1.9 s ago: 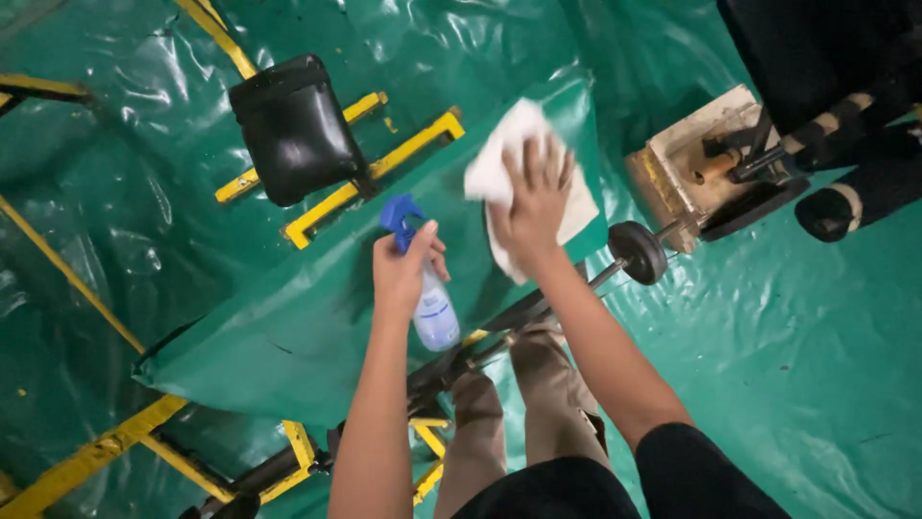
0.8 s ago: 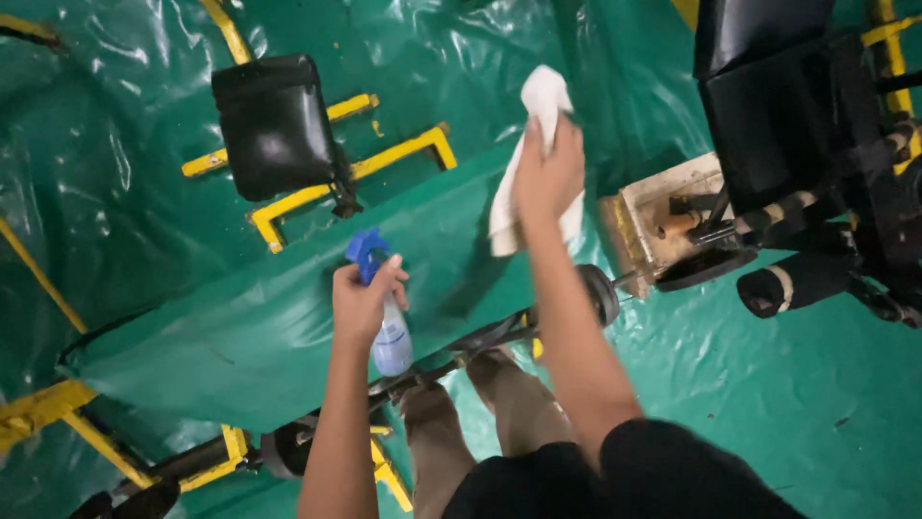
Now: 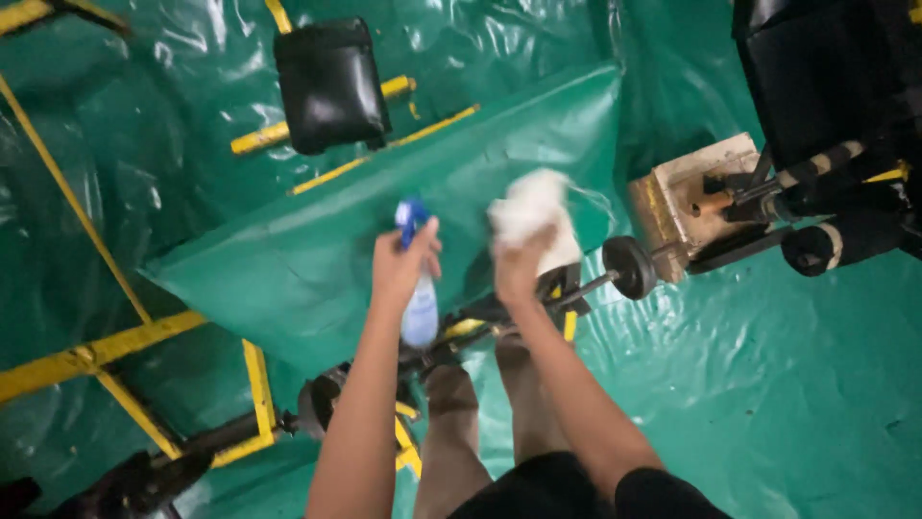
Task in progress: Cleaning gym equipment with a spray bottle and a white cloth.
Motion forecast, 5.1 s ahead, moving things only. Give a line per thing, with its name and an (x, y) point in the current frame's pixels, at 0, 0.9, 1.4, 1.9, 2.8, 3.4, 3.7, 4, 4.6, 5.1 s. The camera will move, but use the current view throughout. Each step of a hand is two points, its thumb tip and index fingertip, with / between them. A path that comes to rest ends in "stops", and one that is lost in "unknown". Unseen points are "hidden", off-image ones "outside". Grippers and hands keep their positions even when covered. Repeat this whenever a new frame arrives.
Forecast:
spray bottle with blue trigger: (418, 280) (443, 327) (476, 271) (404, 304) (396, 296) (378, 307) (371, 309) (380, 304) (397, 304) (405, 323)
white cloth: (536, 219) (514, 277) (547, 299) (492, 183) (504, 213) (539, 244) (550, 210) (604, 103) (530, 262) (513, 247)
left hand: (431, 223)/(434, 245) (457, 288)/(445, 261) (508, 207)/(495, 214) (405, 240)/(413, 247) (408, 250)/(410, 266) (385, 260)/(384, 274) (372, 269)/(374, 279) (381, 264)/(383, 276) (398, 256)/(407, 267) (435, 273)/(417, 258)
right hand: (513, 233)/(548, 217) (501, 305)/(507, 278) (539, 318)/(547, 299) (447, 196)/(465, 160) (463, 227)/(500, 209) (507, 260)/(539, 235) (528, 236)/(539, 202) (596, 153)/(605, 134) (534, 268)/(523, 265) (493, 276)/(500, 259)

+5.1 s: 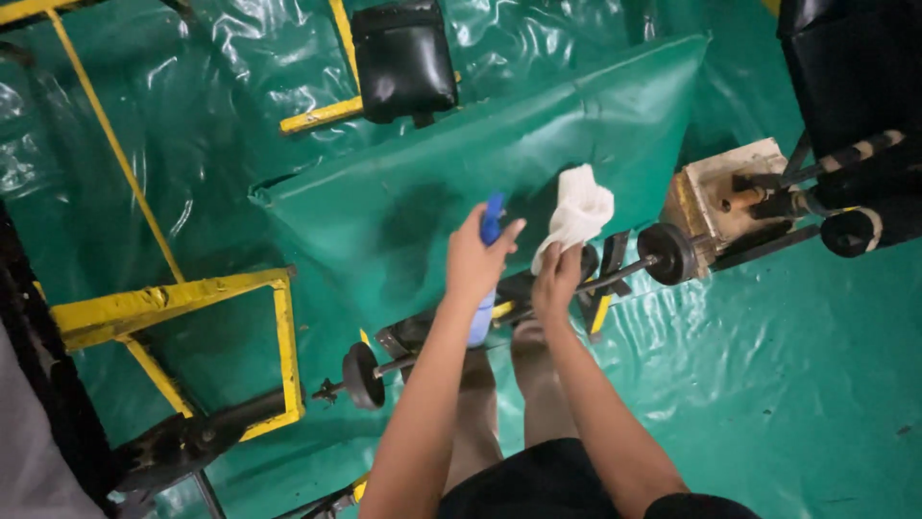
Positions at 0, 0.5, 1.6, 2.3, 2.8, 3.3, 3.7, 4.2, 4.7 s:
spray bottle with blue trigger: (484, 274) (427, 306) (390, 398) (400, 246) (396, 244) (389, 252) (381, 252) (384, 255) (391, 399)
white cloth: (576, 216) (478, 113) (298, 184) (610, 67) (329, 176) (626, 62) (558, 234) (602, 106) (370, 215)
left hand: (520, 222)/(496, 213) (455, 257)/(424, 239) (390, 354)/(386, 341) (345, 215)/(384, 206) (338, 223)/(396, 224) (317, 224)/(379, 226) (303, 221)/(370, 227) (324, 210)/(375, 222) (375, 365)/(393, 364)
right hand: (556, 243)/(560, 229) (453, 156)/(452, 119) (283, 192)/(304, 191) (597, 78)/(603, 84) (316, 179)/(314, 176) (604, 77)/(606, 86) (540, 262)/(550, 230) (571, 139)/(608, 106) (355, 260)/(338, 225)

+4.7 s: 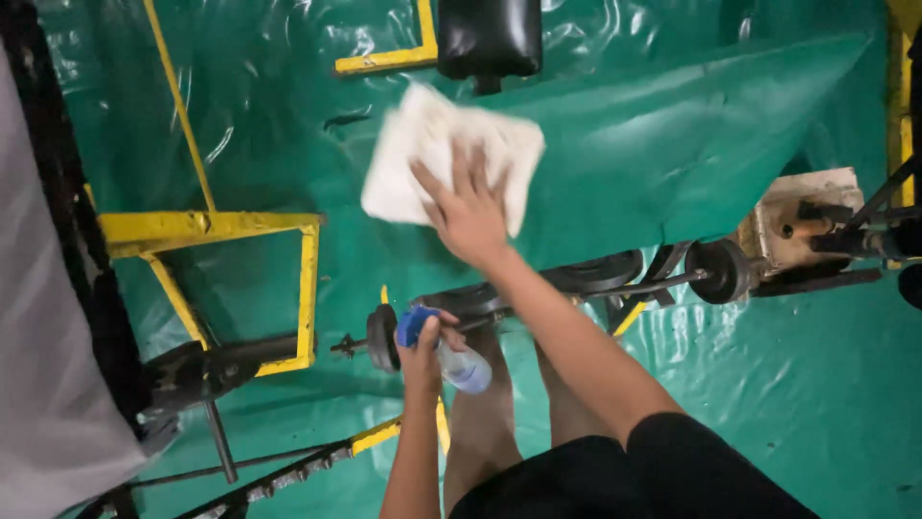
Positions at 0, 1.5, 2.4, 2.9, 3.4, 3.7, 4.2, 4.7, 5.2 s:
spray bottle with blue trigger: (447, 352) (574, 259) (501, 276) (576, 342) (569, 323) (585, 331) (646, 316) (640, 320) (660, 307)
white cloth: (452, 161) (410, 244) (348, 133) (449, 258) (399, 217) (429, 287) (490, 113) (522, 255) (594, 155)
left hand: (436, 315)/(451, 317) (423, 237)/(385, 234) (388, 167)/(365, 130) (492, 267)/(475, 255) (424, 226)/(388, 216) (435, 284)/(424, 288) (531, 122)/(504, 84) (547, 279)/(537, 265) (617, 175)/(612, 139)
right hand: (428, 206)/(420, 166) (548, 273)/(560, 197) (483, 258)/(486, 221) (562, 314)/(559, 292) (557, 318)/(562, 272) (570, 322)/(571, 279) (631, 306)/(642, 260) (637, 307)/(634, 268) (658, 293)/(661, 255)

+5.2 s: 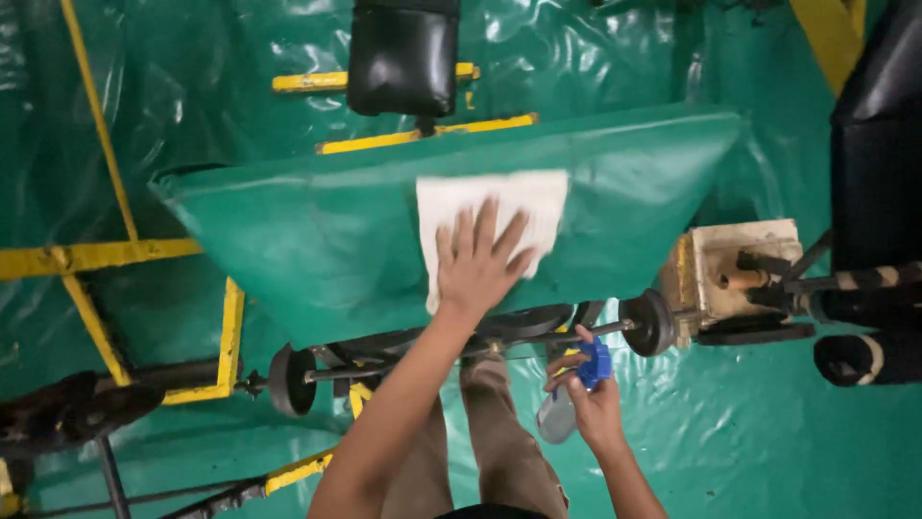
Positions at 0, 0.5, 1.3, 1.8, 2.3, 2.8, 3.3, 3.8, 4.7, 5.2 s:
spray bottle with blue trigger: (572, 392) (586, 384) (605, 398) (621, 386) (583, 285) (467, 223) (480, 242) (399, 349) outside outside
white cloth: (490, 231) (525, 296) (552, 268) (660, 157) (678, 158) (597, 284) (606, 142) (463, 313) outside outside
left hand: (531, 245)/(521, 209) (523, 323)/(547, 296) (517, 283)/(544, 248) (639, 183)/(637, 112) (596, 333)/(578, 225) (492, 232)/(491, 212) (506, 256)/(496, 234) (426, 359)/(403, 323) outside outside
right hand: (567, 379)/(582, 330) (585, 371)/(600, 332) (608, 381)/(624, 345) (617, 369)/(650, 330) (627, 260)/(637, 196) (614, 265)/(643, 255) (548, 120)/(570, 92) (479, 314)/(472, 295) outside outside

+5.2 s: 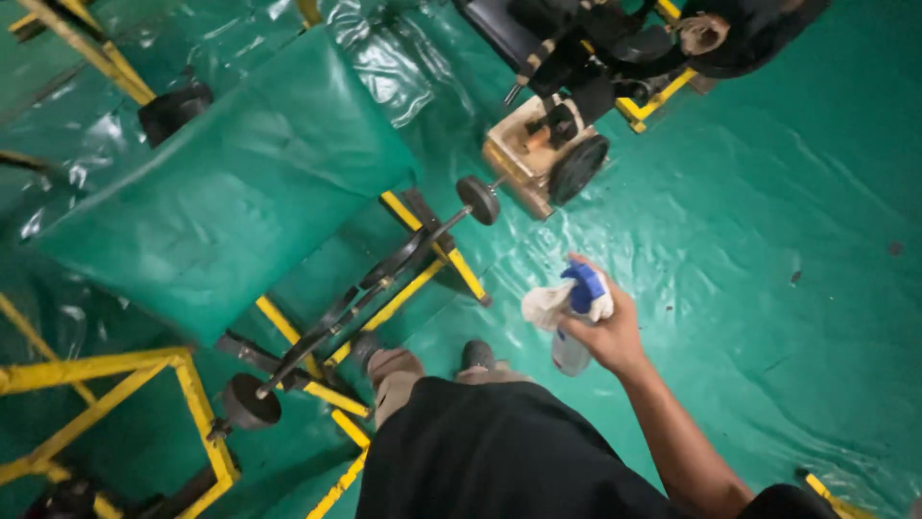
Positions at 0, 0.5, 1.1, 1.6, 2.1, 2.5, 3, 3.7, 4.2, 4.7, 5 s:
spray bottle with blue trigger: (576, 320) (541, 317) (345, 312) (299, 297) (301, 307) (264, 350) (204, 414) (240, 343) (285, 388) (281, 471) (277, 464)
white cloth: (559, 301) (521, 299) (334, 290) (362, 153) (323, 100) (254, 146) (130, 277) (366, 331) (223, 227) (262, 327) (186, 286)
right hand: (557, 323)/(569, 263) (525, 319)/(537, 258) (322, 311)/(345, 253) (378, 128)/(374, 120) (331, 145)/(311, 106) (228, 171)/(237, 157) (147, 320)/(114, 309) (373, 344)/(371, 333) (234, 251)/(213, 220) (259, 351)/(238, 344) (173, 319)/(153, 300)

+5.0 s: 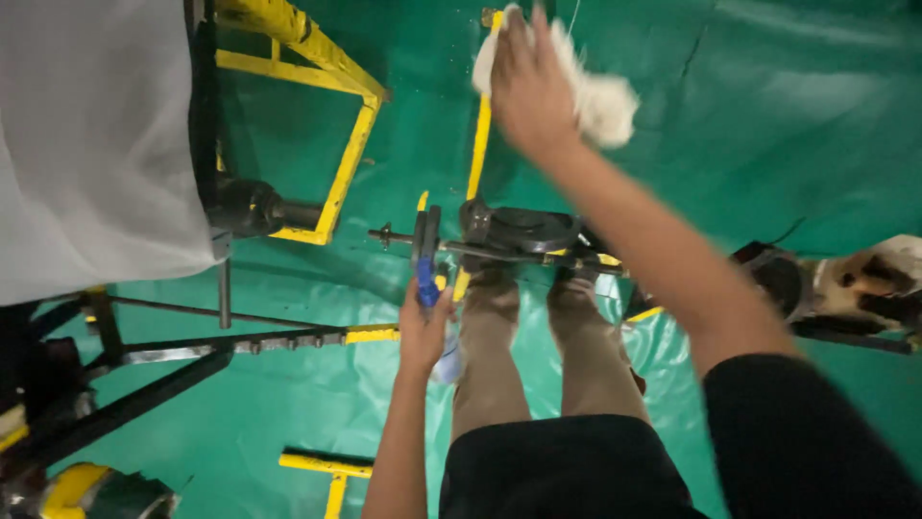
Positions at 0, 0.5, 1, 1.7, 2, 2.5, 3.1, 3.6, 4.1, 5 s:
spray bottle with blue trigger: (436, 323) (478, 314) (599, 304) (863, 239) (829, 198) (773, 164) (755, 164) (782, 164) (756, 203) (652, 321)
white cloth: (559, 84) (648, 216) (860, 208) (790, 282) (912, 184) (773, 247) outside (771, 268) (578, 253) (660, 343)
left hand: (450, 292)/(439, 282) (502, 286)/(493, 261) (626, 289)/(618, 248) outside/(895, 202) (886, 187)/(873, 157) (808, 147)/(797, 151) (789, 147)/(777, 152) (833, 118)/(796, 146) (827, 180)/(800, 180) (691, 321)/(672, 304)
right hand: (498, 93)/(507, 51) (624, 234)/(640, 200) (884, 194)/outside (793, 284)/(777, 274) (921, 177)/(918, 171) (799, 238)/(764, 249) (914, 102)/outside (753, 262)/(740, 260) (612, 247)/(591, 238) (657, 347)/(644, 338)

